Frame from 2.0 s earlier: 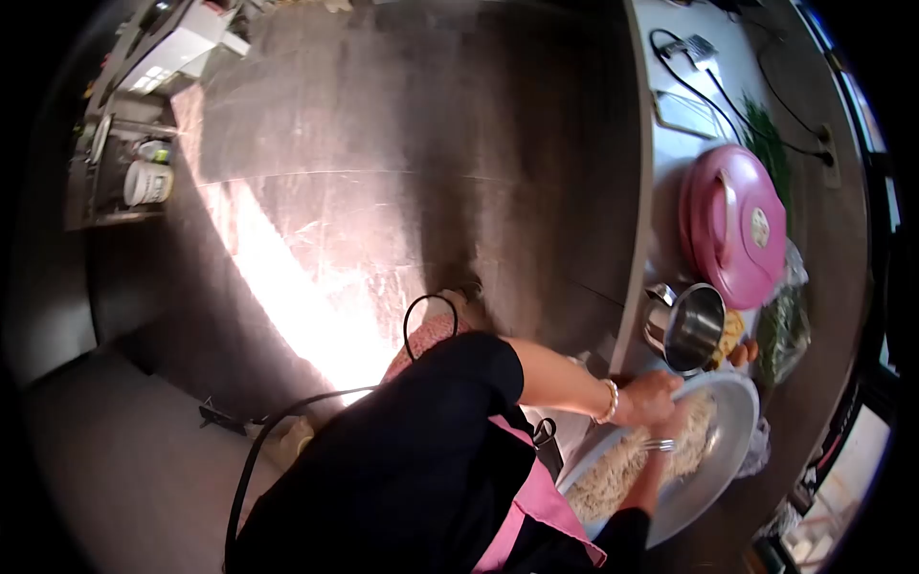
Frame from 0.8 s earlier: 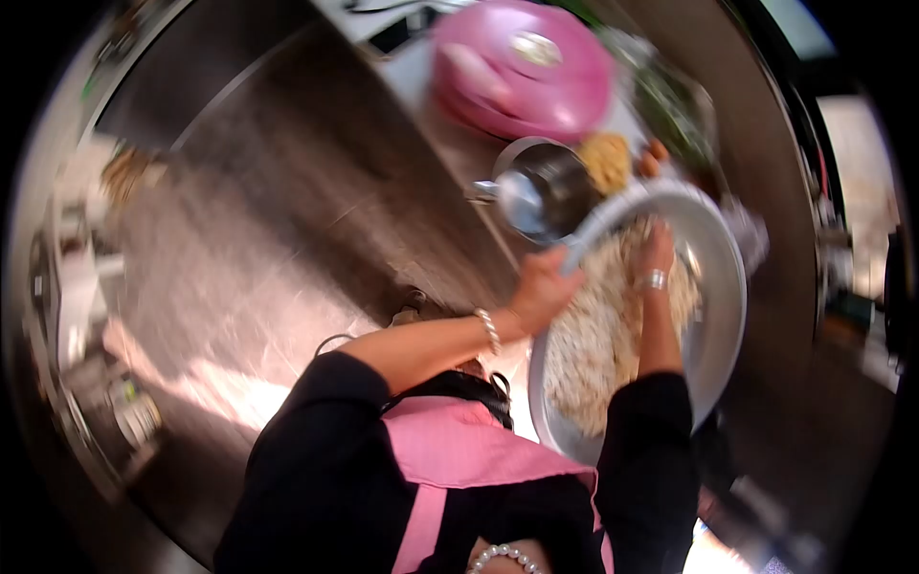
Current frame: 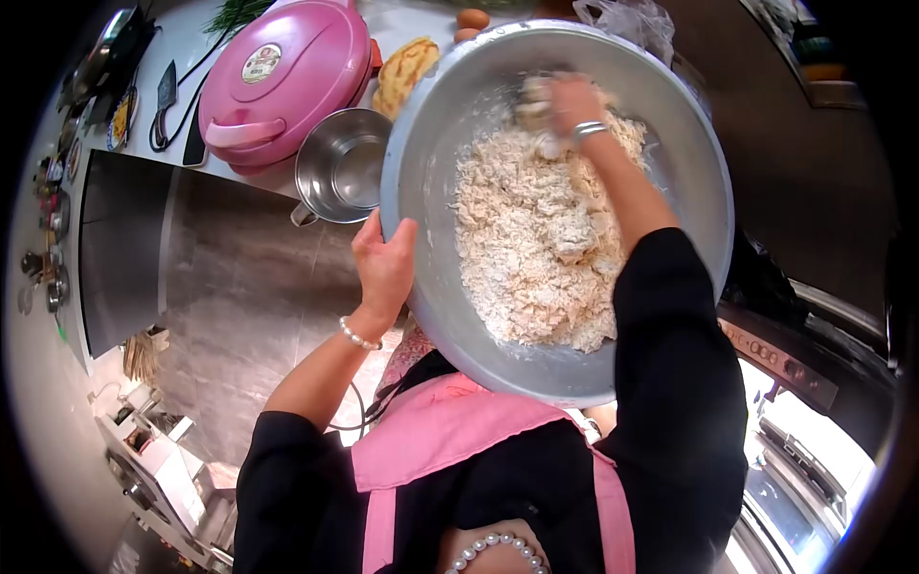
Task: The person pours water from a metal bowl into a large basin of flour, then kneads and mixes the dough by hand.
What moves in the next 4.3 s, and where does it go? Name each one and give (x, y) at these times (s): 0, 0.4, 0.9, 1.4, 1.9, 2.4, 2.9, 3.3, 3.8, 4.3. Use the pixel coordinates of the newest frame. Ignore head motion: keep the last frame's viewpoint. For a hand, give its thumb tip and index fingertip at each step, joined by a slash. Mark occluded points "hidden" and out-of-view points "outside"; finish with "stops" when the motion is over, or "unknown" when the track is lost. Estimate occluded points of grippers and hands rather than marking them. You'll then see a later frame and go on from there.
large metal basin: (557, 210) (552, 220) (532, 227) (521, 260) (523, 266) (526, 264) (541, 247) (539, 247) (543, 239) (493, 250)
shaggy flour dough: (546, 230) (556, 227) (550, 236) (545, 232) (537, 244) (545, 233) (537, 228) (538, 221) (541, 224) (550, 211)
left hand: (410, 221)/(412, 217) (404, 223)/(405, 223) (407, 224)/(405, 216) (411, 225)/(408, 229) (414, 229)/(408, 236) (407, 228)/(405, 231) (406, 232)/(407, 226) (403, 233)/(400, 240) (402, 233)/(401, 234) (402, 225)/(400, 225)
right hand: (534, 112)/(546, 91) (478, 171)/(498, 145) (500, 260)/(469, 247) (528, 186)/(519, 163) (539, 212)/(505, 196) (516, 215)/(523, 200) (552, 197)/(521, 177) (548, 150)/(556, 125) (516, 233)/(489, 227) (531, 129)/(528, 101)

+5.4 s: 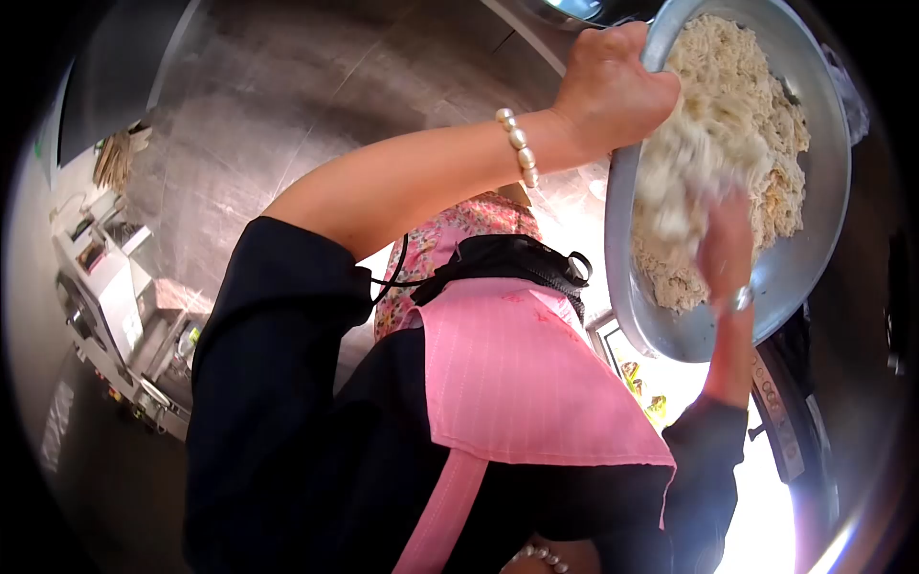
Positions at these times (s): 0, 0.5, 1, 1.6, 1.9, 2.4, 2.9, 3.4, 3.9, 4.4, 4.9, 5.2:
large metal basin: (727, 172) (731, 166) (725, 216) (708, 200) (697, 215) (697, 203) (680, 220) (733, 206) (750, 200) (753, 190) (748, 202) (741, 198)
shaggy flour dough: (715, 158) (712, 155) (706, 183) (694, 167) (692, 176) (680, 178) (663, 198) (684, 158) (742, 182) (697, 163) (718, 184) (700, 172)
left hand: (658, 70)/(645, 69) (666, 68)/(654, 71) (653, 90)/(649, 88) (647, 73)/(651, 56) (647, 83)/(648, 78) (645, 84)/(642, 78) (617, 84)/(616, 81) (640, 92)/(640, 88) stops
right hand: (686, 214)/(687, 175) (792, 168)/(801, 140) (693, 271)/(692, 239) (783, 164)/(795, 158) (712, 192)/(719, 169) (761, 217)/(773, 192) (718, 236)/(727, 216) (777, 212)/(794, 206) (699, 242)/(697, 223) (772, 141)/(780, 125) (695, 255)/(690, 233) (729, 154)/(725, 130)

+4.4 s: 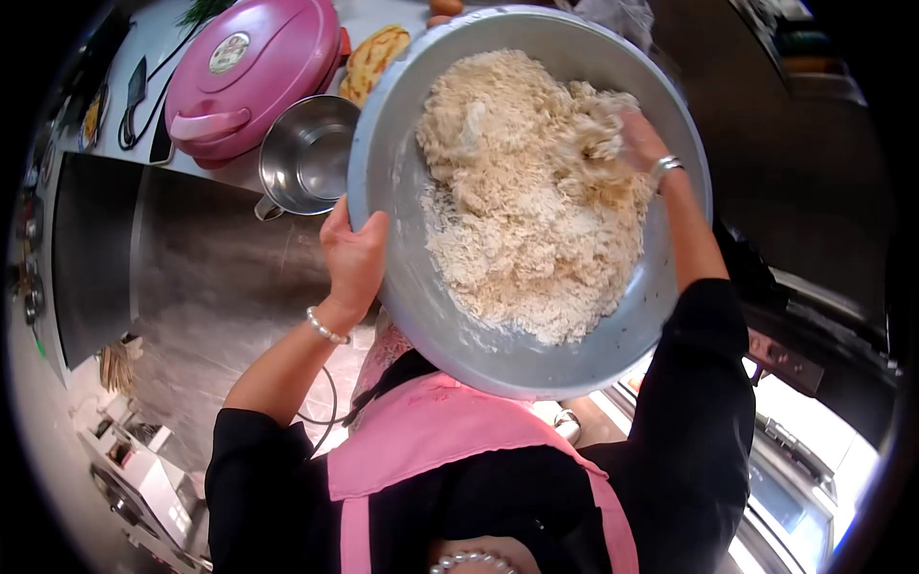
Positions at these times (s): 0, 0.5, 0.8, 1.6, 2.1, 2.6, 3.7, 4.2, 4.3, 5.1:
large metal basin: (528, 201) (524, 216) (527, 215) (533, 210) (527, 232) (487, 251) (531, 255) (548, 230) (545, 229) (526, 240)
shaggy flour dough: (531, 198) (521, 214) (518, 211) (525, 206) (521, 201) (505, 213) (539, 261) (538, 206) (531, 197) (522, 213)
left hand: (378, 217)/(378, 213) (378, 217)/(379, 212) (377, 216)/(378, 213) (377, 211)/(377, 211) (379, 212)/(380, 209) (388, 207)/(391, 192) (402, 208)/(400, 199) (397, 204)/(399, 196) (394, 203)/(397, 195) (394, 205)/(394, 203)
right hand: (580, 122)/(581, 100) (539, 286)/(522, 272) (532, 175)/(516, 158) (520, 299)/(500, 278) (628, 247)/(642, 219) (502, 249)/(497, 213) (538, 348)/(526, 322) (464, 319)/(474, 310) (413, 252)/(415, 258) (510, 328)/(506, 307)

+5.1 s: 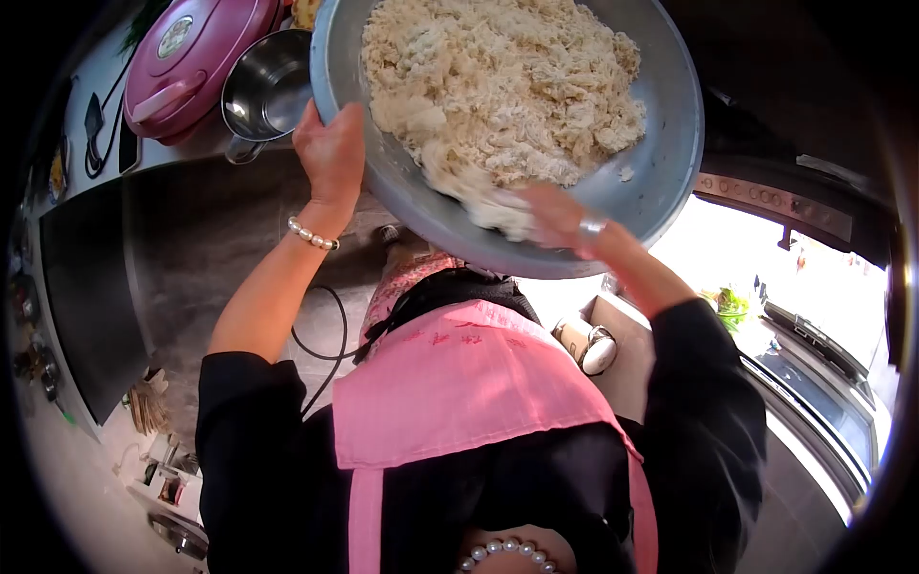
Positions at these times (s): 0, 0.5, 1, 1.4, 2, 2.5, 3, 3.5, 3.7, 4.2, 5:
large metal basin: (505, 108) (509, 102) (498, 104) (497, 106) (501, 100) (511, 72) (501, 45) (488, 52) (484, 37) (488, 38) (507, 51)
shaggy flour dough: (497, 95) (501, 87) (499, 95) (499, 90) (503, 87) (493, 64) (472, 71) (500, 93) (499, 95) (493, 98) (498, 104)
left hand: (350, 105)/(351, 104) (352, 106)/(352, 102) (351, 108)/(351, 107) (352, 107)/(351, 105) (350, 107)/(352, 105) (347, 107)/(345, 103) (341, 94)/(341, 88) (355, 96)/(348, 82) stops
right hand: (515, 219)/(506, 200) (466, 194)/(457, 181) (506, 206)/(505, 200) (611, 174)/(607, 169) (609, 178)/(608, 175) (559, 75)/(558, 38) (406, 4)/(430, 10) (503, 154)/(501, 127) (501, 113)/(495, 85) (485, 57)/(480, 33) (586, 13)/(592, 18)

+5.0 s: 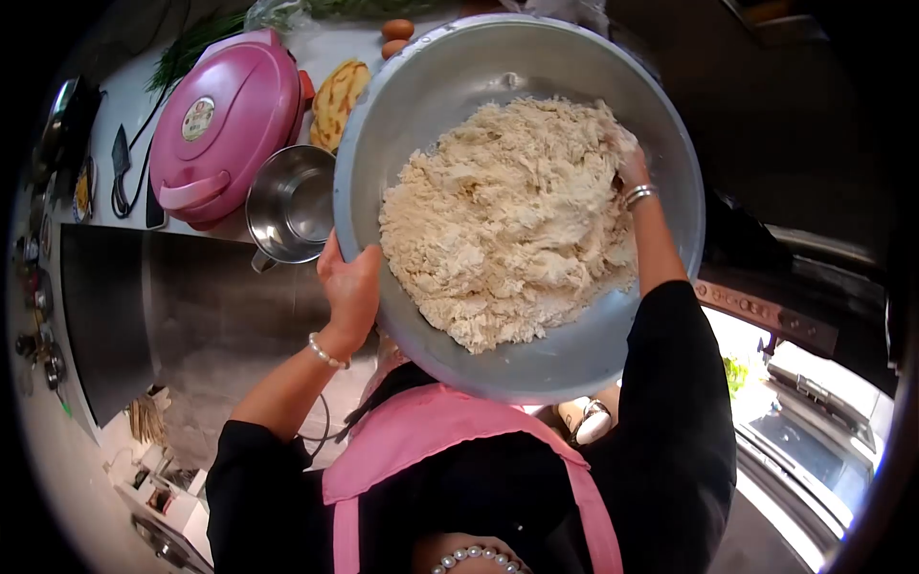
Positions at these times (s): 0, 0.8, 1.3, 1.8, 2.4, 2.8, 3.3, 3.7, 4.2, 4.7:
large metal basin: (518, 208) (489, 201) (487, 195) (510, 213) (481, 233) (462, 191) (496, 223) (527, 236) (514, 235) (476, 210)
shaggy flour dough: (510, 218) (497, 229) (500, 230) (501, 223) (490, 245) (494, 234) (498, 232) (515, 236) (494, 226) (488, 228)
right hand: (603, 126)/(609, 125) (489, 245)/(505, 236) (500, 155)/(514, 147) (583, 101)/(576, 112) (464, 301)/(482, 273) (485, 224)/(490, 217) (475, 170)/(477, 153) (636, 252)/(636, 245) (554, 154)/(547, 151) (487, 281)/(477, 249)

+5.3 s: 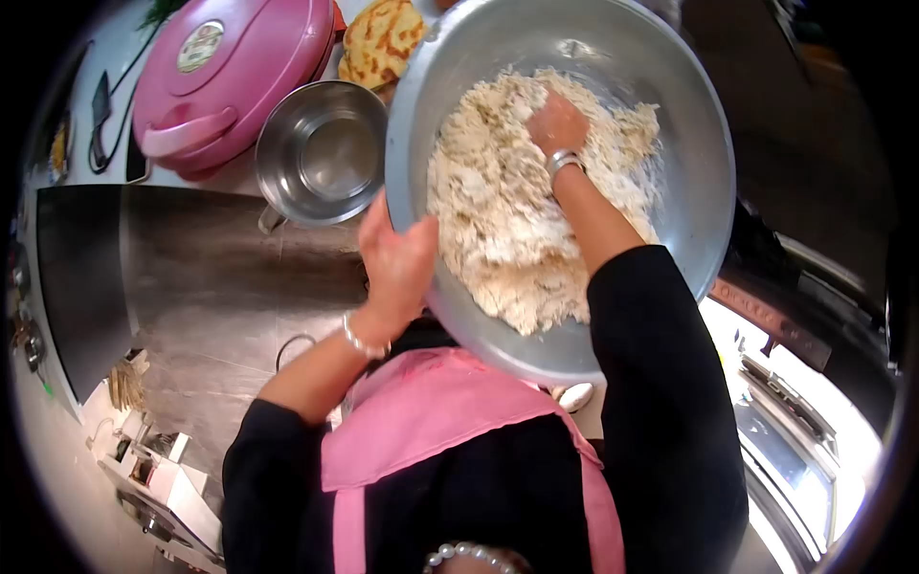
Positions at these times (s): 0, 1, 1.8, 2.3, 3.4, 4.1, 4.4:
large metal basin: (560, 179) (578, 204) (557, 164) (570, 193) (534, 204) (518, 164) (554, 211)
shaggy flour dough: (531, 198) (531, 206) (535, 207) (530, 197) (544, 225) (528, 187) (524, 201)
left hand: (424, 217)/(418, 187) (425, 204)/(426, 193) (420, 216)/(417, 192) (423, 214)/(419, 195) (418, 214)/(413, 179) (418, 217)/(403, 166) (420, 210)/(421, 196)
right hand: (533, 110)/(534, 100) (552, 76)/(547, 89) (545, 216)/(546, 182) (546, 111)/(552, 113) (486, 256)/(485, 204) (502, 88)/(504, 62) (514, 91)/(511, 84)

